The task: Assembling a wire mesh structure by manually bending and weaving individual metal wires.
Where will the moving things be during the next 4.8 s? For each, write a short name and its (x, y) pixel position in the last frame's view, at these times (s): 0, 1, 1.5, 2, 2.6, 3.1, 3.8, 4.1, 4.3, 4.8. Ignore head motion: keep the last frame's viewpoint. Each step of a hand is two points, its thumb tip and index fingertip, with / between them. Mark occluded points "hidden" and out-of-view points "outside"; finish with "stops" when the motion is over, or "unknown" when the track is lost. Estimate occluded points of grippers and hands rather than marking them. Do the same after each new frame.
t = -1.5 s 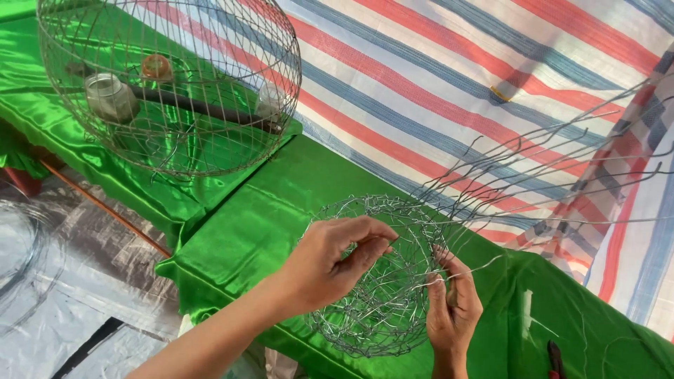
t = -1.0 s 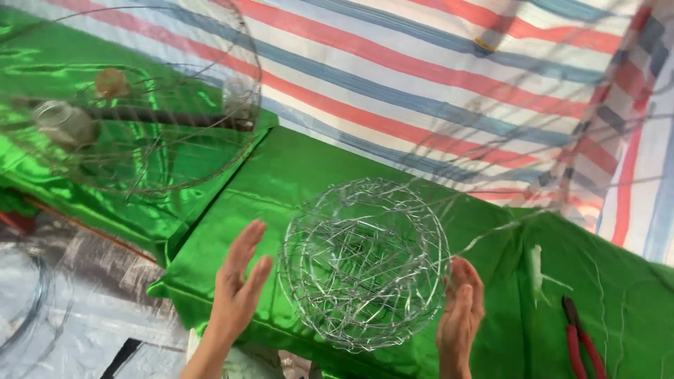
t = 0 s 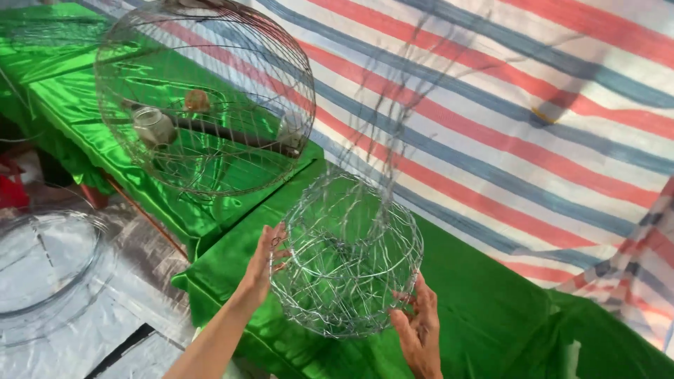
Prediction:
small silver wire mesh basket with loose wire ends: (347, 256) (352, 259) (358, 261) (358, 274) (350, 274) (353, 269) (365, 262) (364, 267) (359, 277) (352, 276)
left hand: (265, 231)/(284, 224) (277, 265)/(281, 245) (292, 242)/(301, 229) (297, 241)/(310, 227) (285, 264)/(295, 243) (282, 261)/(297, 244) (304, 265)/(311, 255) (303, 270)/(307, 261) (296, 294)/(302, 279) (276, 352)/(302, 318)
right hand: (393, 312)/(415, 274) (411, 312)/(414, 281) (399, 330)/(419, 311) (384, 357)/(412, 340) (392, 349)/(410, 327) (365, 369)/(396, 356) outside/(380, 364) (346, 366)/(375, 349) (348, 373)/(390, 354) (391, 355)/(420, 335)

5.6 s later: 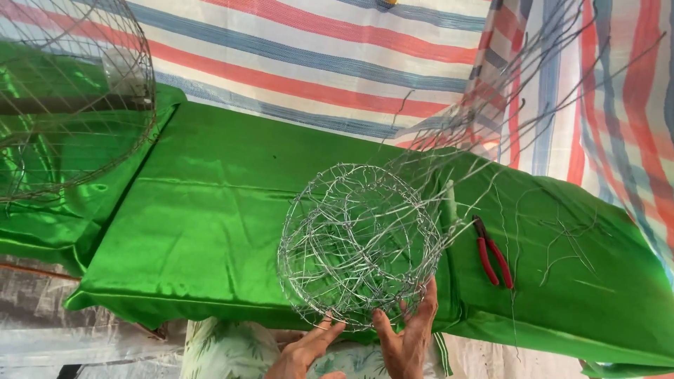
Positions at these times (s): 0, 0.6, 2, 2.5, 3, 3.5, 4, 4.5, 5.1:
small silver wire mesh basket with loose wire ends: (360, 245) (363, 251) (345, 245) (349, 247) (355, 251) (344, 244) (344, 238) (345, 245) (288, 227)
left hand: (344, 377)/(342, 326) (296, 293)/(283, 249) (269, 267)/(261, 229) (278, 283)/(265, 242) (295, 330)/(284, 279) (316, 373)/(297, 313) (261, 316)/(254, 287) (218, 290)/(190, 261) (264, 307)/(219, 248)
right hand: (376, 312)/(428, 278) (388, 313)/(432, 272) (386, 313)/(405, 283) (374, 301)/(397, 277) (395, 293)/(413, 266) (398, 251)/(401, 225) (398, 247)/(399, 219) (398, 256)/(397, 229) (355, 254)/(357, 214)

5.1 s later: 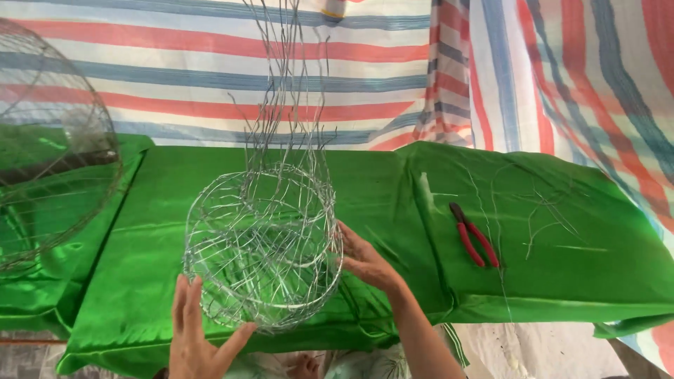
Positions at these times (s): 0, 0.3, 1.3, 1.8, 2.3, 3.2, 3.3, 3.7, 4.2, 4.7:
small silver wire mesh basket with loose wire ends: (264, 247) (259, 254) hidden hidden (272, 253) (303, 230) (304, 231) (314, 232) (324, 223) (318, 221)
right hand: (338, 262)/(335, 222) (367, 226)/(375, 205) (379, 193)/(394, 182) (410, 183)/(411, 181) (429, 300)/(432, 288) (355, 292)/(382, 257) (348, 296)/(379, 257) (339, 291)/(376, 255) (381, 253)/(400, 223) (376, 245)/(401, 217)

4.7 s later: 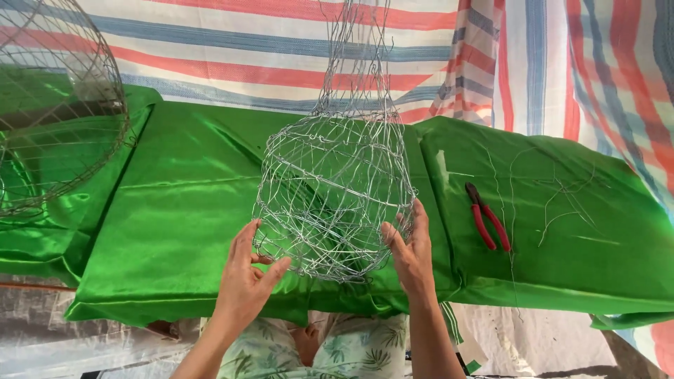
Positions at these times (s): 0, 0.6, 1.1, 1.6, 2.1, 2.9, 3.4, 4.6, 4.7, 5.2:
small silver wire mesh basket with loose wire ends: (335, 197) (344, 204) (353, 203) (356, 202) (349, 198) (317, 186) (298, 188) (265, 198) (266, 200) (251, 189)
left hand: (289, 266)/(265, 225) (301, 272)/(273, 237) (315, 267)/(288, 246) (327, 269)/(287, 249) (312, 261)/(279, 241) (262, 244)/(243, 220) (245, 241)/(230, 214) (234, 255)/(229, 221) stops
right hand: (392, 227)/(419, 201) (387, 256)/(424, 226) (397, 258)/(431, 230) (372, 268)/(428, 233) (362, 266)/(415, 229) (363, 258)/(390, 229) (339, 266)/(363, 240) (333, 273)/(346, 258) (336, 263)/(350, 246) (344, 245)/(361, 210)

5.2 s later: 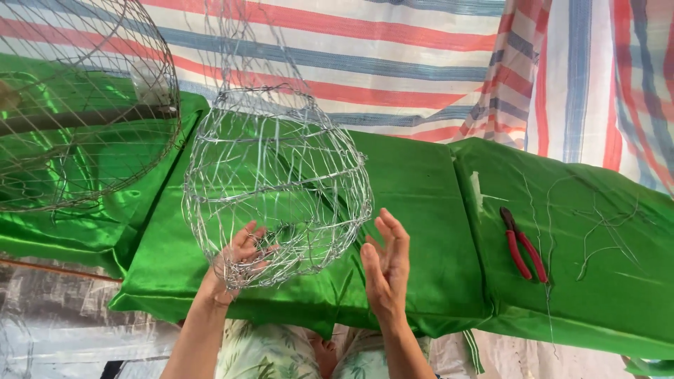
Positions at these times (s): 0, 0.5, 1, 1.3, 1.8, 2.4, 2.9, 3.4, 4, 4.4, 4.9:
small silver wire mesh basket with loose wire ends: (277, 189) (286, 204) (319, 226) (341, 230) (356, 205) (384, 187) (390, 193) (358, 195) (353, 194) (351, 201) (351, 205)
left hand: (252, 253)/(255, 222) (258, 257)/(251, 218) (261, 261)/(250, 220) (277, 253)/(263, 211) (290, 233)/(274, 206) (292, 261)/(283, 234) (170, 265)/(146, 252) (143, 259)/(119, 243) (146, 258)/(123, 244) (147, 262)/(125, 247) (146, 267)/(123, 250)
right hand: (364, 250)/(383, 217) (372, 254)/(375, 223) (384, 262)/(381, 234) (401, 237)/(391, 221) (414, 218)/(394, 206) (434, 218)/(415, 207) (433, 223)/(416, 211) (407, 219)/(395, 207) (406, 217)/(393, 205) (404, 221)/(391, 207) (404, 224)/(392, 213)

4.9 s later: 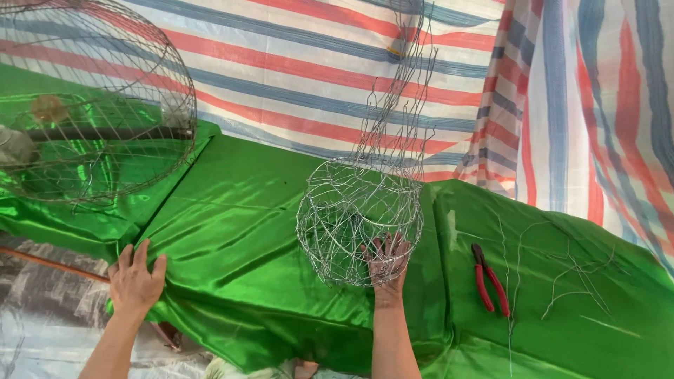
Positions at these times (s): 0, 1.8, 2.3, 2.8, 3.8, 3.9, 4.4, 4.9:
small silver wire mesh basket with loose wire ends: (359, 222) hidden hidden hidden (353, 243) (353, 247) (358, 222) (358, 219)

